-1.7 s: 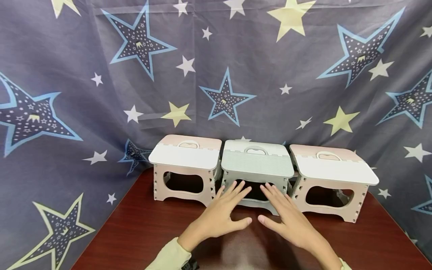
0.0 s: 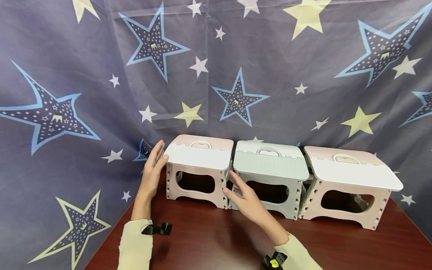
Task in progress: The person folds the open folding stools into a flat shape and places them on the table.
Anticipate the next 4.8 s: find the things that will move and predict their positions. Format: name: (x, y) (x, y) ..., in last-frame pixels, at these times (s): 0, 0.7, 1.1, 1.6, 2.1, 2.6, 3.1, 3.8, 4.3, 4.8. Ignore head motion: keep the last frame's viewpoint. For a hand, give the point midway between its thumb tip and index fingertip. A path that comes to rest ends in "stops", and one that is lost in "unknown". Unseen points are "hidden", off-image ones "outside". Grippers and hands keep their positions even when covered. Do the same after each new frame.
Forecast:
pink and white folding stool: (198, 169) (198, 169) (199, 167) (197, 169) (193, 173) (192, 174) stops
left hand: (160, 147) (157, 157) (160, 164) (159, 166) (157, 169) (158, 173) (159, 175) (156, 177) stops
right hand: (222, 179) (219, 174) (218, 175) (217, 177) (215, 181) (214, 182) (213, 184) stops

